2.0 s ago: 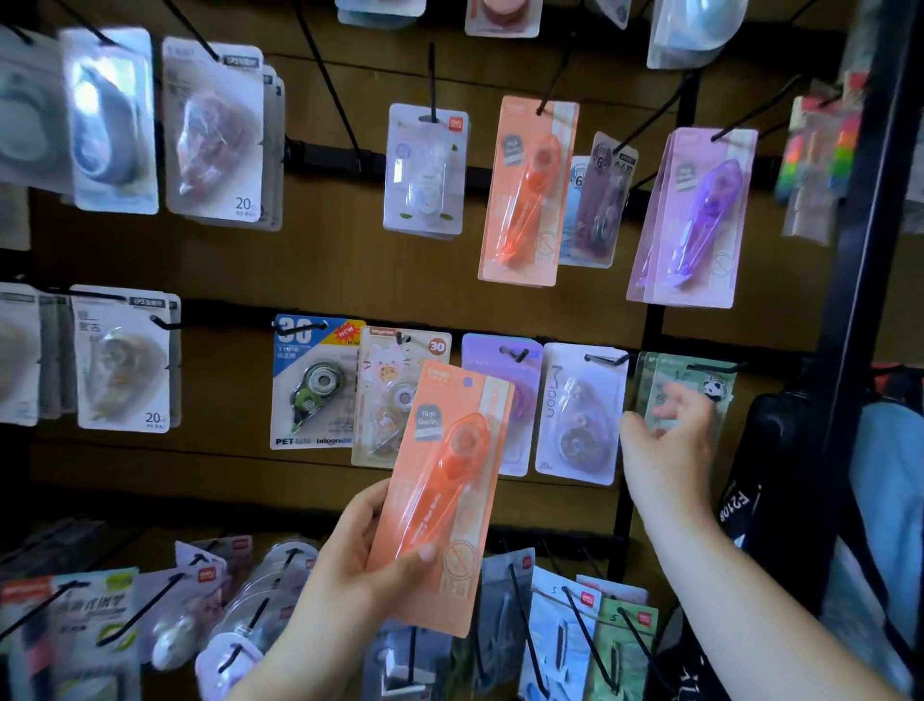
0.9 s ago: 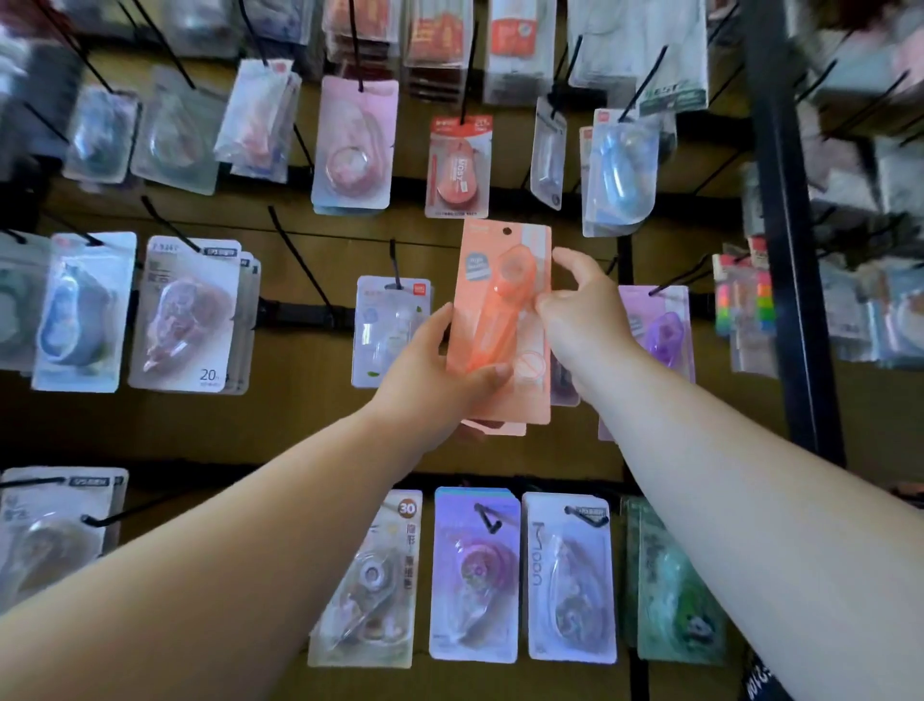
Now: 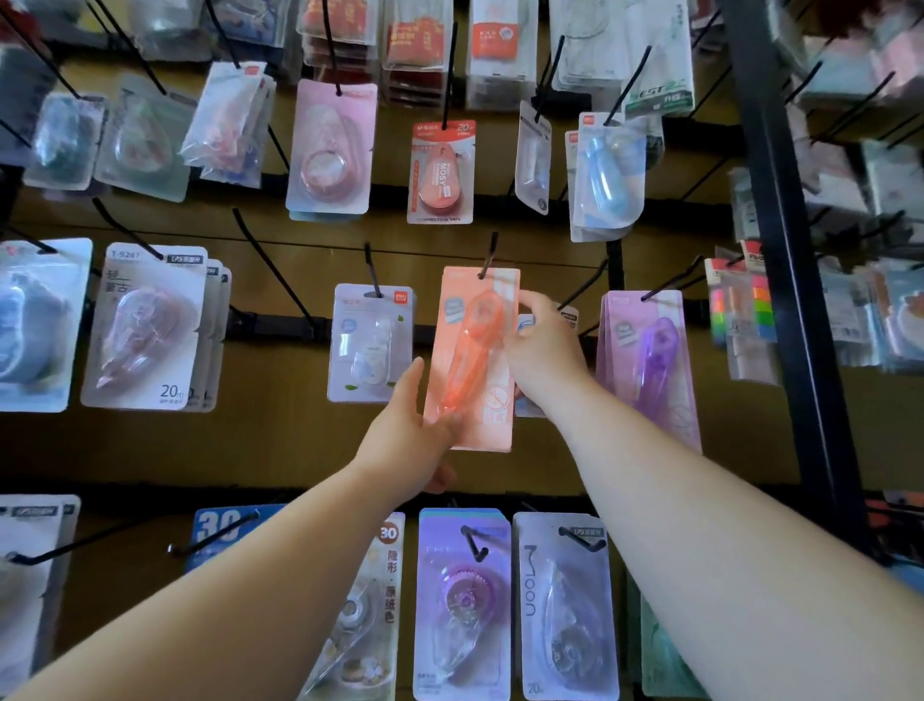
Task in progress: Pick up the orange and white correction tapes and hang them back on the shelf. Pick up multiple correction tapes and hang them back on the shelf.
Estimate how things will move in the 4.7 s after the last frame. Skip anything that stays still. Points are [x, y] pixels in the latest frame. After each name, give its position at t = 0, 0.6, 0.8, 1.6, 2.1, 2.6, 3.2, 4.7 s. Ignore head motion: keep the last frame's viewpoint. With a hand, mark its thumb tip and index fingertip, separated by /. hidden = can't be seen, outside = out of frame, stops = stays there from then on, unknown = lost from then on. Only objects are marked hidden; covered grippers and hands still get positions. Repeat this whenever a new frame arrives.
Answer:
left hand: [463, 409]/[421, 353] [444, 433]/[408, 386] [465, 458]/[433, 389] unknown
right hand: [501, 317]/[498, 288] [489, 371]/[506, 329] [498, 413]/[503, 380] outside outside outside outside outside

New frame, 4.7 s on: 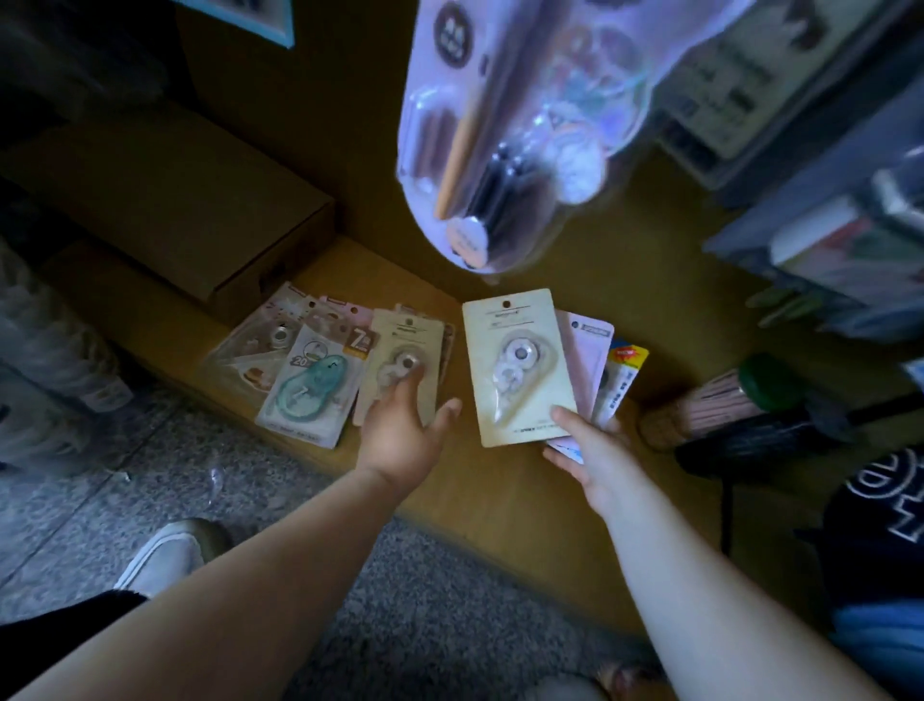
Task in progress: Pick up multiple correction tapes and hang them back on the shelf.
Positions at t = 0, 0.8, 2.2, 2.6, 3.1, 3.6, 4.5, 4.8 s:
blue 30 pack with green correction tape: [615, 387] [741, 345] hidden hidden hidden hidden hidden hidden

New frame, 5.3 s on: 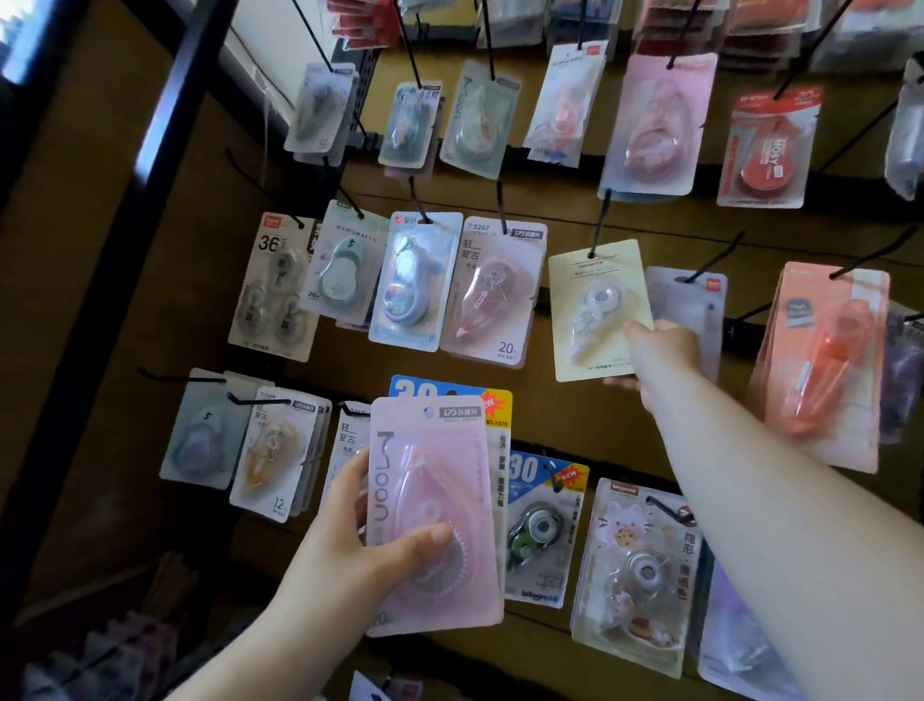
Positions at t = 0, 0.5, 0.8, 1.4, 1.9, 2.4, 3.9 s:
cream correction tape pack: [601, 311] [582, 317] stops
pink Moon correction tape pack: [433, 513] [440, 535] [476, 580] [722, 648] outside outside [881, 647]
blue 30 pack with green correction tape: [494, 448] [507, 479] [555, 500] outside outside outside outside
left hand: [451, 549]/[414, 435] [465, 572]/[421, 470] [520, 618]/[466, 517] outside/[637, 648] outside outside outside
right hand: [626, 321]/[622, 324] [619, 344]/[632, 318] [502, 609]/[536, 570] outside/[800, 696] outside outside outside

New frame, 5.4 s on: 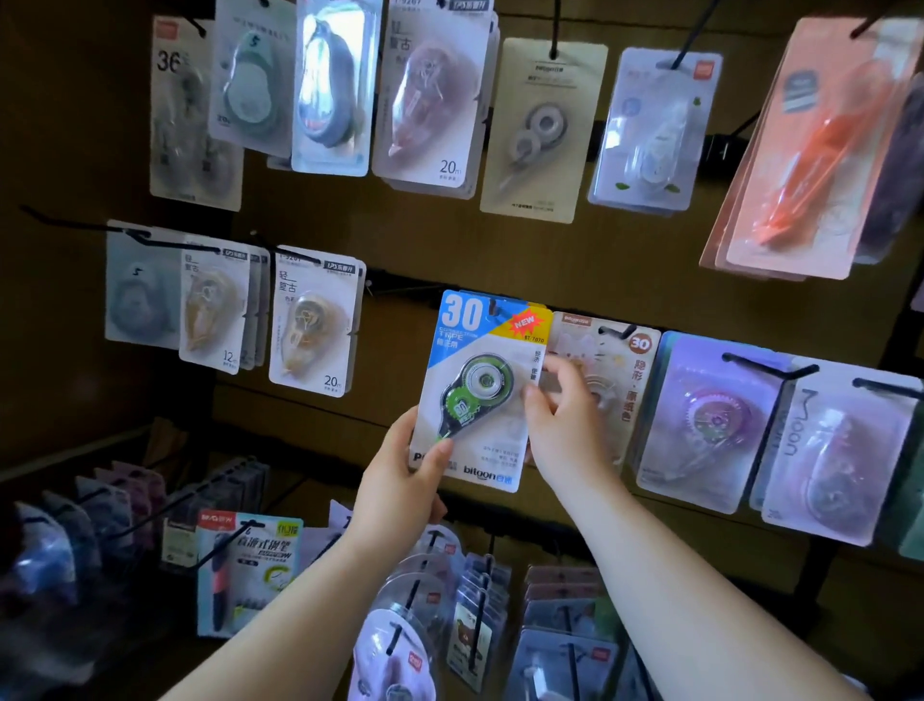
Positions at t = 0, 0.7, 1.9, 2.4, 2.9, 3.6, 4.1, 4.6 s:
blue 30 pack with green correction tape: [479, 390] [492, 363] stops
left hand: [446, 432]/[443, 401] [376, 554]/[392, 539] outside outside outside outside outside outside
right hand: [526, 375]/[522, 349] [539, 500]/[538, 473] outside outside outside outside outside [535, 688]/[538, 686]

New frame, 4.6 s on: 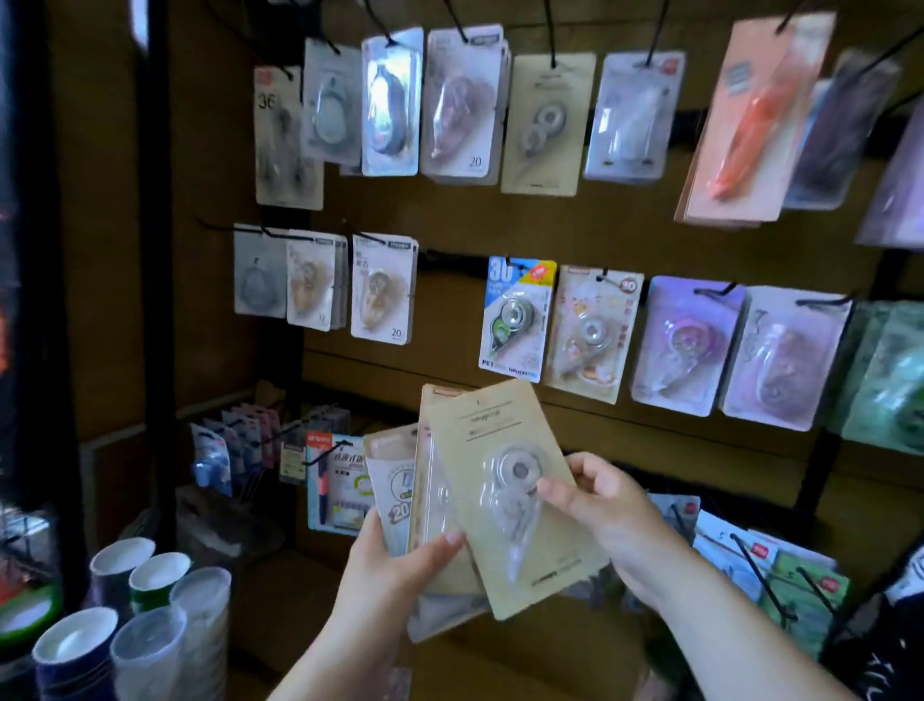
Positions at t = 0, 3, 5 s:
cream correction tape pack: [515, 496] [546, 120] [546, 120]
cartoon cat correction tape pack: [437, 484] [505, 272] [589, 336]
teal correction tape pack: [401, 513] [444, 242] hidden
left hand: [466, 536]/[439, 499] [517, 288]/[478, 264] unknown
right hand: [530, 477]/[533, 478] [523, 254]/[521, 258] [597, 337]/[603, 339]

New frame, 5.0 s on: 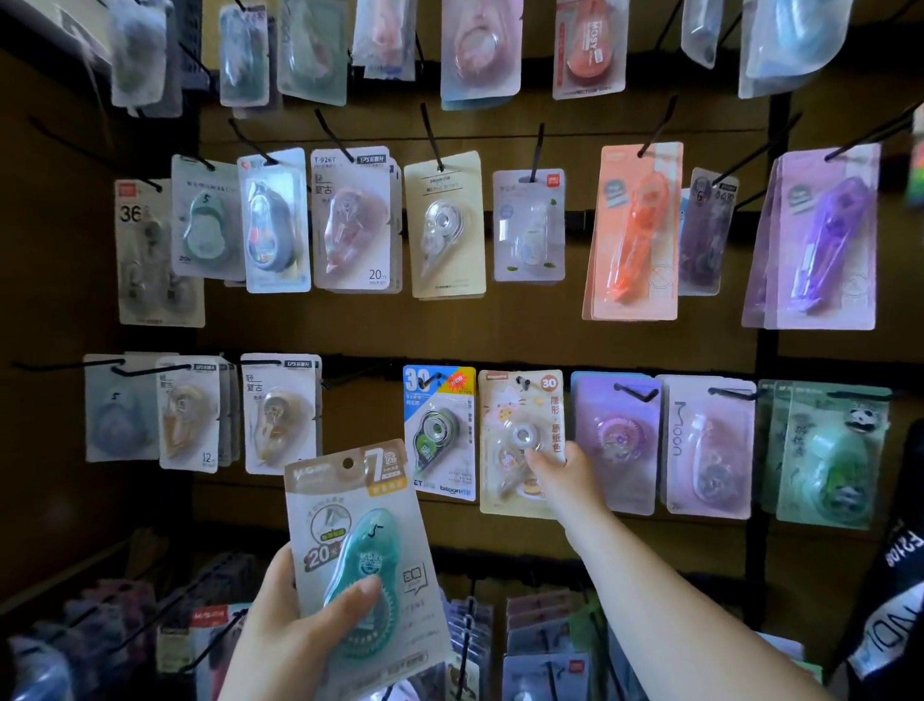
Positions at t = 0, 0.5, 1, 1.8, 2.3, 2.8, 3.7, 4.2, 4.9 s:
teal correction tape pack: hidden [385, 573] [439, 579] [771, 331] [866, 348] [549, 420] [300, 465] [309, 466] [307, 469]
right hand: [530, 443]/[536, 441] [549, 487]/[573, 465] [470, 549]/[460, 564] [826, 312]/[804, 298] outside/[905, 309] [590, 388]/[586, 401] [336, 449]/[329, 467] [349, 450]/[338, 467] [346, 451]/[338, 470]

